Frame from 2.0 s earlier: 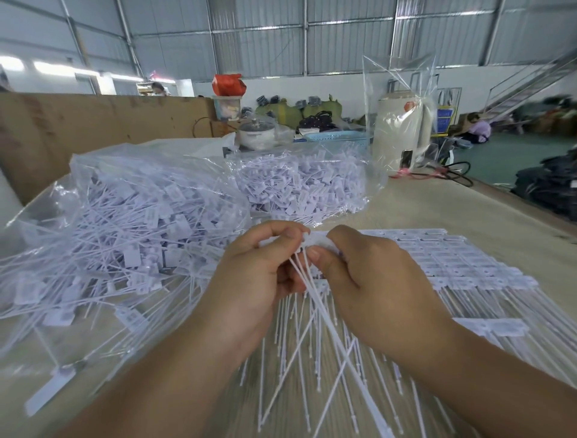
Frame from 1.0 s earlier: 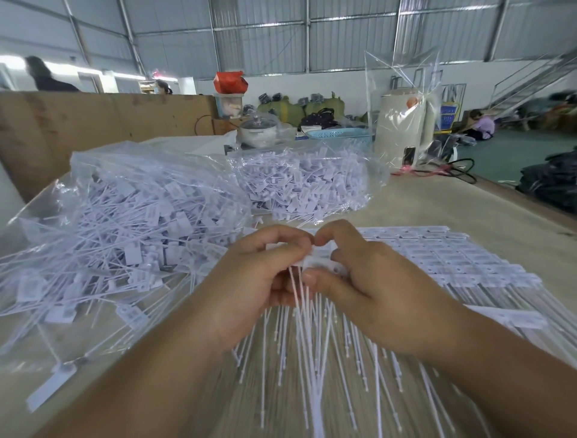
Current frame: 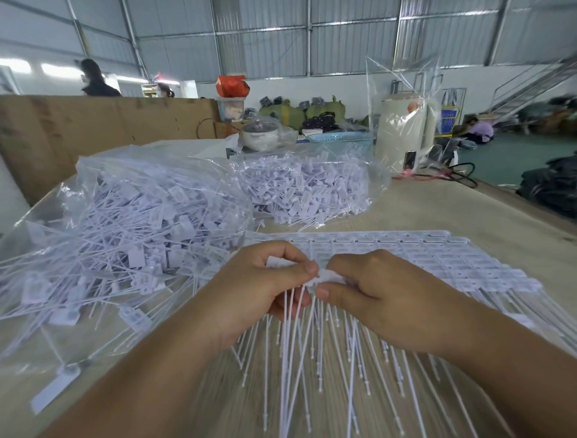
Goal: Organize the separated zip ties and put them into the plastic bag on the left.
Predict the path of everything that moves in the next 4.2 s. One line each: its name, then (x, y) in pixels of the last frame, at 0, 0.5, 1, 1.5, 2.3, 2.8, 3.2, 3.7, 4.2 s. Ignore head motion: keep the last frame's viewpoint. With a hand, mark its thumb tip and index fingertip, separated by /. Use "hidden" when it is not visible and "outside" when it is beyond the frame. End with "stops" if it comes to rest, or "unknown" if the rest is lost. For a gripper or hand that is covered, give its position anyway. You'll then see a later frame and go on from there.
bunch of separated white zip ties: (290, 294) (292, 278) (290, 271) (292, 270) (303, 285) (291, 280) (285, 275) (290, 259) (287, 268)
row of joined white zip ties: (419, 301) (401, 288) (395, 286) (395, 281) (413, 299) (406, 288) (400, 293) (332, 254) (332, 247)
left hand: (323, 267)/(320, 271) (311, 247)/(307, 252) (307, 236)/(304, 239) (310, 236)/(304, 241) (335, 254)/(324, 259) (319, 260)/(316, 257) (324, 259)/(303, 251) (298, 224)/(297, 228) (301, 237)/(299, 241)
right hand: (313, 286)/(343, 299) (307, 267)/(337, 280) (305, 251)/(337, 269) (312, 248)/(324, 268) (308, 279)/(305, 222) (312, 270)/(305, 236) (314, 283)/(348, 291) (308, 253)/(344, 275) (319, 251)/(341, 266)

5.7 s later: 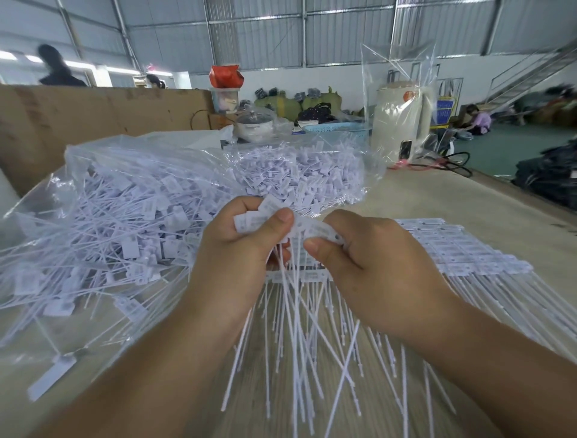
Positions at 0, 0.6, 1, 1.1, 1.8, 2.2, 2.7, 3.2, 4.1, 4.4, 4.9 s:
bunch of separated white zip ties: (280, 242) (286, 260) (290, 264) (278, 257) (277, 241) (277, 239) (279, 241) (280, 250) (278, 243) (279, 237) (281, 236)
row of joined white zip ties: (323, 233) (326, 248) (332, 256) (327, 247) (321, 232) (315, 229) (312, 226) (304, 232) (303, 225) (304, 220) (350, 209)
left hand: (291, 211)/(288, 213) (307, 227)/(301, 235) (318, 245)/(305, 241) (304, 237)/(294, 232) (291, 217)/(285, 210) (283, 210)/(282, 205) (280, 207)/(285, 207) (283, 218)/(286, 231) (276, 215)/(281, 223) (277, 205)/(286, 211) (279, 208)/(288, 210)
right hand: (306, 238)/(341, 258) (305, 258)/(314, 250) (304, 265)/(304, 247) (313, 254)/(324, 261) (307, 235)/(345, 255) (300, 235)/(331, 257) (301, 228)/(332, 249) (304, 246)/(330, 258) (315, 231)/(334, 250) (317, 219)/(339, 248) (329, 204)/(360, 239)

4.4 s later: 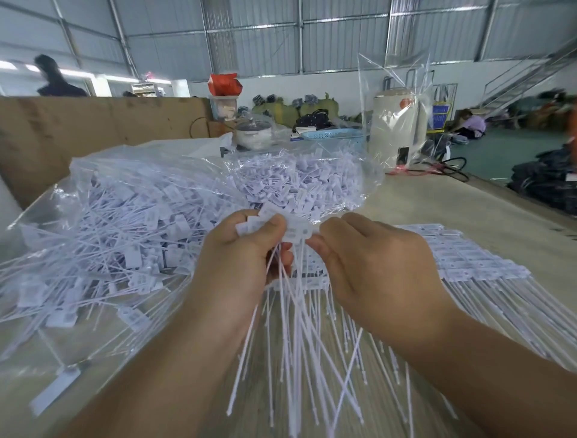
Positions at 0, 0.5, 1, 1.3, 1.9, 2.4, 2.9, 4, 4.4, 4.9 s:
bunch of separated white zip ties: (281, 247) (282, 245) (305, 271) (291, 268) (284, 263) (272, 248) (298, 265) (289, 255) (285, 253) (298, 257)
row of joined white zip ties: (307, 230) (351, 220) (337, 265) (331, 263) (324, 252) (373, 204) (332, 264) (325, 237) (362, 208) (333, 244)
left hand: (279, 215)/(288, 221) (281, 219)/(290, 220) (334, 254)/(321, 247) (309, 256)/(302, 244) (300, 237)/(293, 233) (268, 216)/(265, 221) (323, 252)/(311, 240) (294, 227)/(290, 223) (287, 228)/(292, 225) (314, 241)/(303, 224)
right hand: (319, 230)/(341, 257) (331, 215)/(361, 249) (310, 274)/(305, 211) (309, 278)/(313, 208) (314, 255)/(346, 267) (358, 197)/(382, 226) (302, 272)/(296, 236) (317, 236)/(353, 264) (352, 200)/(370, 244) (310, 247)/(309, 231)

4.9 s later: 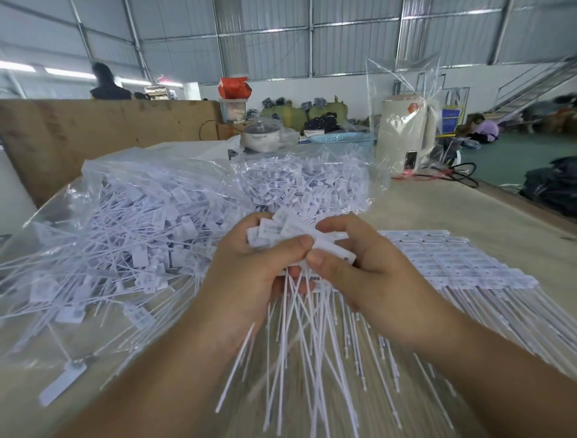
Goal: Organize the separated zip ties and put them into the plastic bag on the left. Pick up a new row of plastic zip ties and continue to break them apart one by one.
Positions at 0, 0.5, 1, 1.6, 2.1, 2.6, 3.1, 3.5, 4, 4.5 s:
bunch of separated white zip ties: (296, 262) (298, 259) (346, 231) (226, 268) (206, 267) stops
row of joined white zip ties: (428, 284) (428, 284) (428, 284) (398, 286) (410, 292) (427, 286) (447, 283) (455, 293) (451, 300) (460, 307)
left hand: (314, 246)/(304, 229) (281, 205)/(308, 223) (354, 319)/(351, 278) (206, 272)/(202, 278) (266, 284)/(257, 258) (253, 265)/(254, 265) (288, 249)/(287, 271) (305, 264)/(298, 286) (312, 267)/(308, 298) (296, 232)/(311, 260)
right hand: (310, 252)/(310, 236) (281, 273)/(277, 248) (321, 243)/(331, 225) (306, 309)/(307, 278) (300, 301)/(326, 305) (325, 284)/(327, 282) (334, 272)/(343, 269) (330, 287)/(344, 300) (307, 293)/(313, 295) (325, 232)/(342, 257)

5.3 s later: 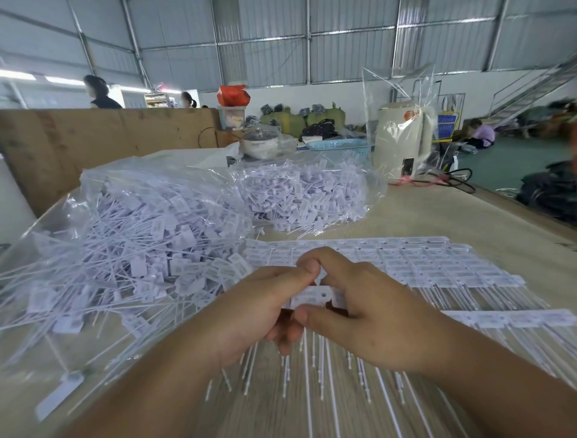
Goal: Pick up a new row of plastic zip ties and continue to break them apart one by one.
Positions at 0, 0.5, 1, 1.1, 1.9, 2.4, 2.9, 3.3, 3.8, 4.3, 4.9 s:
row of joined white zip ties: (446, 318) (468, 316) (456, 317) (459, 318) (438, 302) (435, 307) (457, 317) (455, 317) (450, 315) (446, 318) (445, 306)
small bunch of separated white zip ties: (302, 316) (302, 314) (292, 319) (287, 317) (293, 295) (299, 288) (300, 295) (299, 303) (299, 307) (301, 308) (293, 305)
left hand: (321, 255)/(329, 302) (322, 284)/(316, 304) (327, 288)/(318, 309) (323, 284)/(309, 304) (307, 258)/(315, 283) (305, 245)/(305, 277) (308, 256)/(320, 278) (316, 267)/(321, 291) (316, 263)/(320, 299) (313, 261)/(328, 294) (319, 288)/(316, 297)
right hand: (294, 311)/(297, 283) (298, 307)/(301, 282) (296, 317)/(318, 320) (296, 312)/(330, 316) (299, 281)/(342, 297) (302, 267)/(350, 288) (315, 260)/(346, 287) (302, 291)/(305, 264) (303, 286)/(304, 262) (303, 284)/(299, 261) (307, 284)/(300, 259)

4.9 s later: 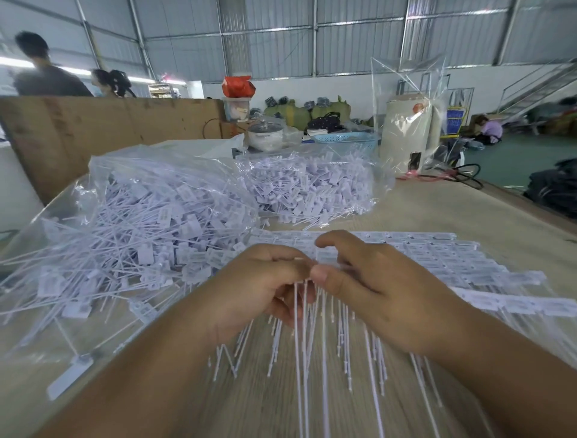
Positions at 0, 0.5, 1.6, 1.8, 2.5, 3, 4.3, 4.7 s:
row of joined white zip ties: (456, 296) (461, 291) (452, 286) (449, 274) (441, 306) (474, 306) (418, 274) (414, 276)
small bunch of separated white zip ties: (301, 294) (300, 293) (297, 275) (287, 279) (284, 286) (286, 292) (292, 278) (289, 282)
left hand: (327, 277)/(324, 286) (325, 269)/(330, 271) (314, 244)/(319, 246) (312, 253)/(315, 253) (306, 255)/(309, 260) (309, 268)/(312, 271) (326, 251)/(324, 255) (327, 264)/(321, 257)
right hand: (316, 271)/(308, 248) (311, 285)/(336, 296) (311, 260)/(329, 273) (317, 269)/(335, 279) (304, 306)/(339, 316) (344, 320)/(374, 321) (312, 267)/(374, 283) (315, 274)/(347, 285)

